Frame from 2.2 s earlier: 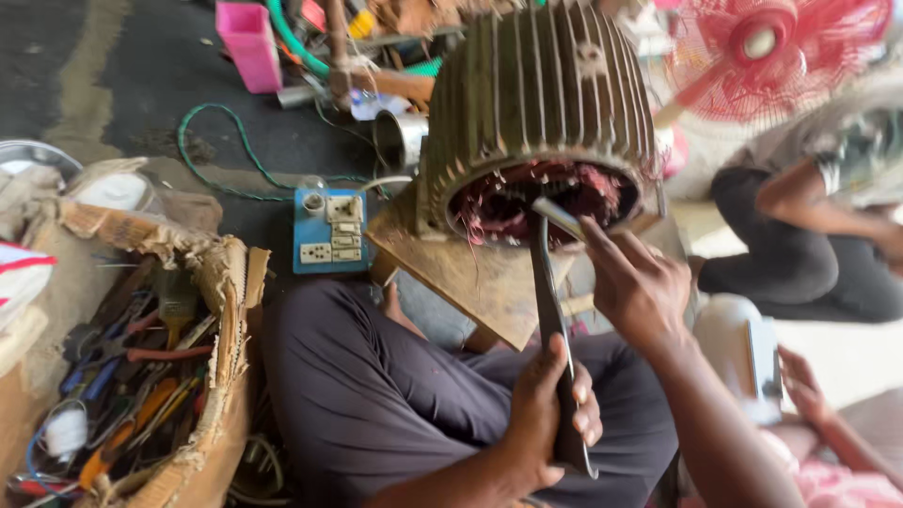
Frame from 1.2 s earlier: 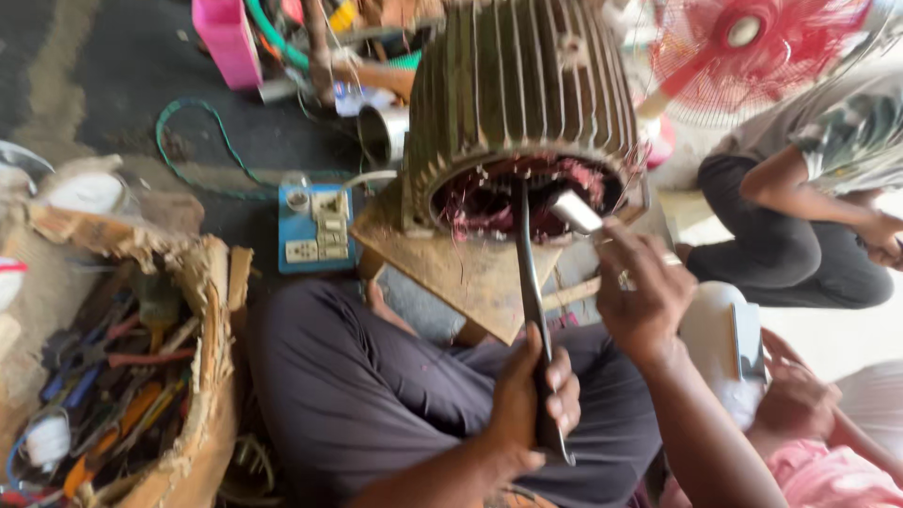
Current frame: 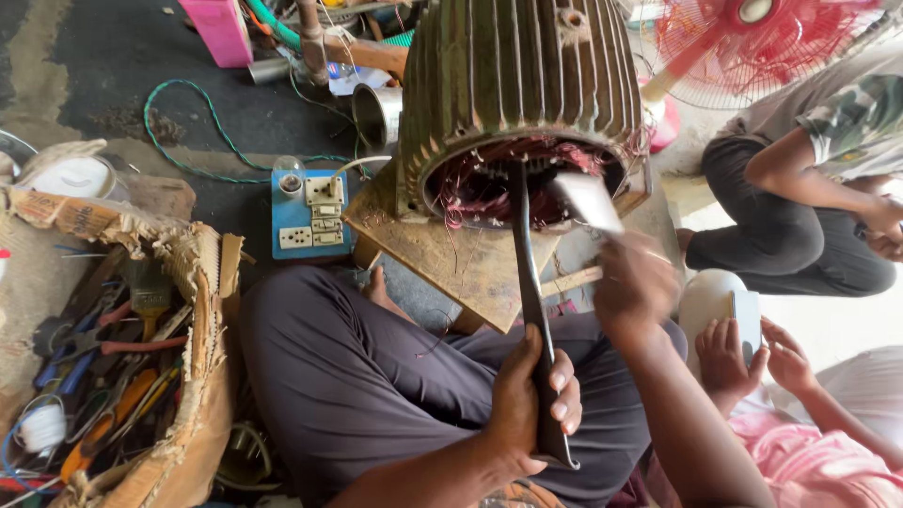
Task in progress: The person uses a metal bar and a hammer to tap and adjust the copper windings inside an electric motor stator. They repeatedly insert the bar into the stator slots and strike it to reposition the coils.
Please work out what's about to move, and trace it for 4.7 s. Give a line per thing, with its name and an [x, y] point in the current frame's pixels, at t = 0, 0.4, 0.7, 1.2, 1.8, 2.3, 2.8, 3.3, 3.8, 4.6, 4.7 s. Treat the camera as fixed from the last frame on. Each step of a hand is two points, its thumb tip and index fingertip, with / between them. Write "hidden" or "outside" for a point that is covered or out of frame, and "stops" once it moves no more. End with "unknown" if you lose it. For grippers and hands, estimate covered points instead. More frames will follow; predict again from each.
dark flat metal bar: [535, 313] [533, 301] [537, 306] [533, 289] [543, 284] [537, 291] [542, 291] [537, 312] [534, 305] [529, 326] [527, 326]
short silver metal rod: [600, 219] [591, 241] [603, 226] [616, 236] [609, 217] [585, 220] [577, 214] [569, 237] [546, 223] stops
left hand: [522, 331]/[547, 375] [521, 309]/[545, 334] [525, 311]/[550, 355] [520, 289]/[544, 328] [531, 279]/[557, 308] [522, 285]/[547, 327] [529, 292]/[560, 324] [524, 309]/[552, 351] [524, 327]/[552, 382] [519, 332]/[548, 382] [520, 339]/[551, 391]
right hand: [596, 237]/[599, 229] [594, 253]/[619, 237] [606, 238]/[622, 218] [619, 248]/[636, 233] [613, 225]/[624, 200] [603, 244]/[609, 216] [582, 237]/[578, 205] [581, 253]/[578, 221] [572, 259]/[566, 228] [567, 242]/[571, 206] [561, 255]/[563, 219]

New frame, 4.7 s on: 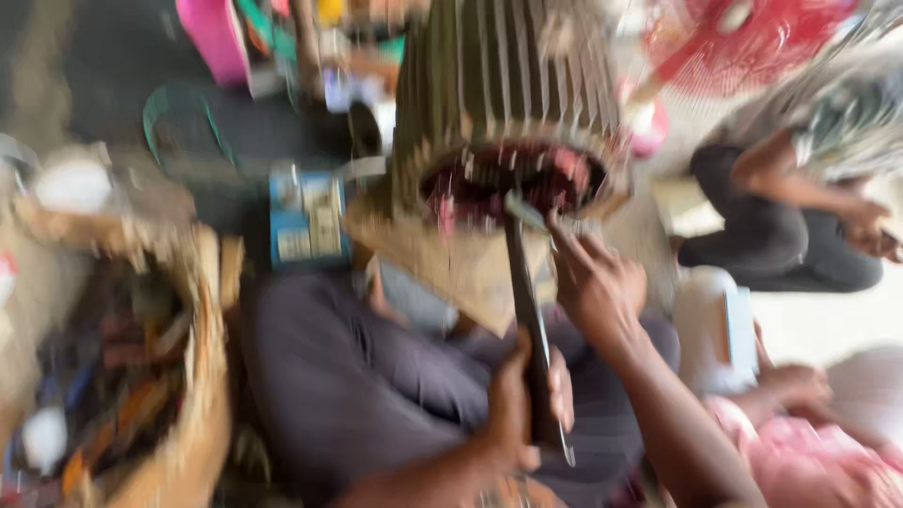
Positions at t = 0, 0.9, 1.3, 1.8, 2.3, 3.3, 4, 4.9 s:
finned electric motor stator with copper windings: [508, 107] [508, 107] [508, 107] [508, 107] [505, 90] [504, 157] [505, 168] [486, 141]
dark flat metal bar: [528, 325] [526, 391] [566, 378] [595, 361] [602, 229] [689, 201] [557, 291] [645, 121]
short silver metal rod: [542, 226] [546, 379] [607, 354] [611, 333] [636, 216] [703, 188] [556, 297] [655, 108]
left hand: [521, 337]/[551, 388] [549, 428]/[529, 431] [462, 382]/[459, 396] outside outside/[441, 2] [324, 272]/[285, 244] [458, 25]/[488, 48] [345, 91]/[343, 135]
right hand: [560, 255]/[560, 219] [519, 396]/[548, 399] [564, 380]/[593, 378] [606, 338]/[581, 316] [595, 197]/[592, 204] [672, 185]/[687, 202] [543, 230]/[575, 256] [638, 107]/[649, 109]

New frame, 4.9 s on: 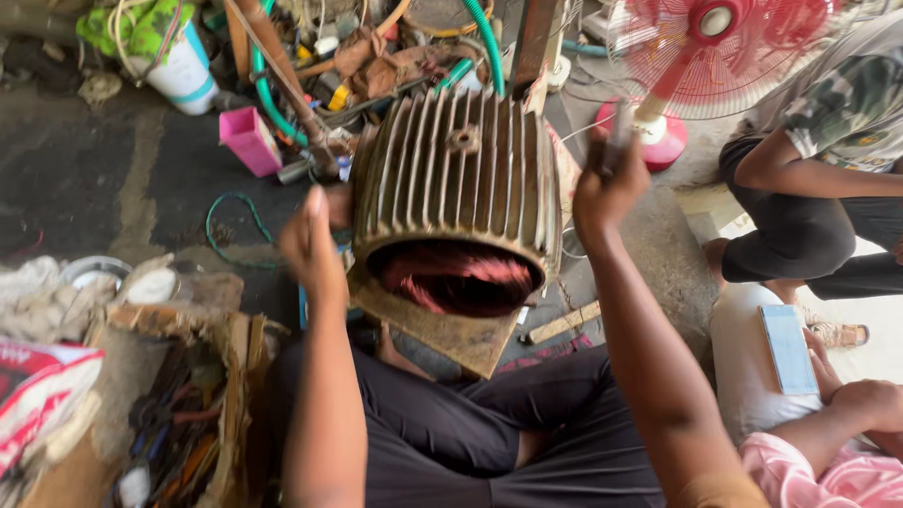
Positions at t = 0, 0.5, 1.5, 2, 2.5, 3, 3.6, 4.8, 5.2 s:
dark flat metal bar: [614, 148] [607, 215] [526, 443] [504, 419] [491, 394] [485, 369] [496, 373] [492, 395] [492, 388]
short silver metal rod: [621, 134] [593, 232] [539, 422] [516, 382] [505, 337] [542, 349] [506, 312] [492, 306] [614, 371]
left hand: [314, 192]/[328, 223] [340, 143]/[359, 139] [364, 286]/[342, 224] [352, 317]/[319, 295] [495, 433]/[510, 425] [479, 375]/[495, 389] [495, 394]/[506, 403] [494, 426]/[509, 434] [487, 407]/[502, 423]
right hand: [603, 137]/[616, 135] [594, 194]/[590, 201] [505, 434]/[512, 430] [485, 396]/[490, 388] [489, 345]/[486, 336] [551, 379]/[550, 341] [534, 340]/[516, 311] [526, 338]/[507, 305] [605, 374]/[618, 361]

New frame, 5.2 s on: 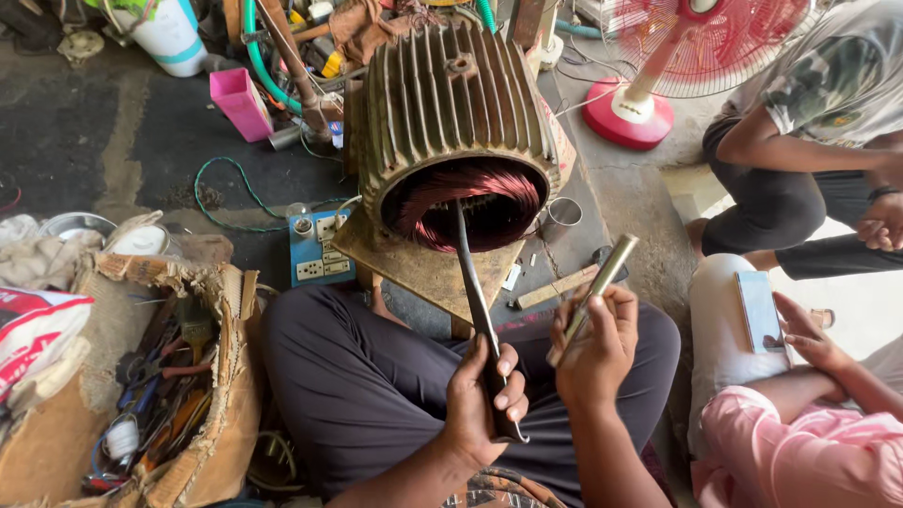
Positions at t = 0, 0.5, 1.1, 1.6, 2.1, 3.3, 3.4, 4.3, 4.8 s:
dark flat metal bar: [481, 319] [485, 319] [477, 315] [481, 316] [474, 293] [467, 293] [467, 295] [467, 305] [467, 308]
short silver metal rod: [594, 296] [488, 246] [514, 233] [508, 291] [524, 287] [507, 264] [518, 259] [494, 257] [524, 243]
left hand: [476, 337]/[491, 350] [484, 342]/[500, 351] [474, 323]/[490, 345] [482, 333]/[495, 337] [475, 298]/[487, 310] [470, 296]/[480, 306] [469, 297]/[479, 307] [467, 304]/[479, 306] [471, 324]/[480, 334]
right hand: [587, 299]/[598, 288] [528, 275]/[521, 245] [526, 262]/[523, 231] [522, 309]/[531, 278] [534, 321]/[537, 284] [513, 292]/[522, 263] [518, 289]/[530, 261] [510, 275]/[509, 246] [534, 273]/[547, 240]

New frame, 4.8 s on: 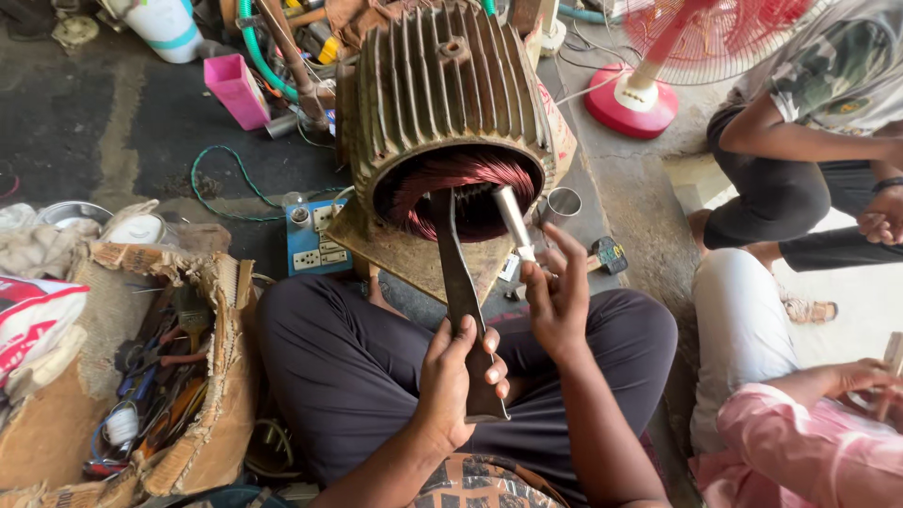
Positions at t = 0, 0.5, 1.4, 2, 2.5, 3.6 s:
dark flat metal bar: [463, 302] [467, 299] [463, 307] [461, 290] [464, 287] [462, 264]
short silver metal rod: [521, 237] [506, 240] [534, 233] [481, 240] [492, 240] [479, 210]
left hand: [467, 317]/[475, 327] [470, 318]/[480, 323] [467, 333]/[476, 344] [463, 305]/[477, 304] [462, 288]/[479, 284] [459, 255]/[470, 262]
right hand: [530, 267]/[544, 234] [511, 279]/[506, 262] [526, 267]/[527, 252] [510, 272]/[505, 254] [516, 261]/[511, 249] [492, 230]/[490, 209]

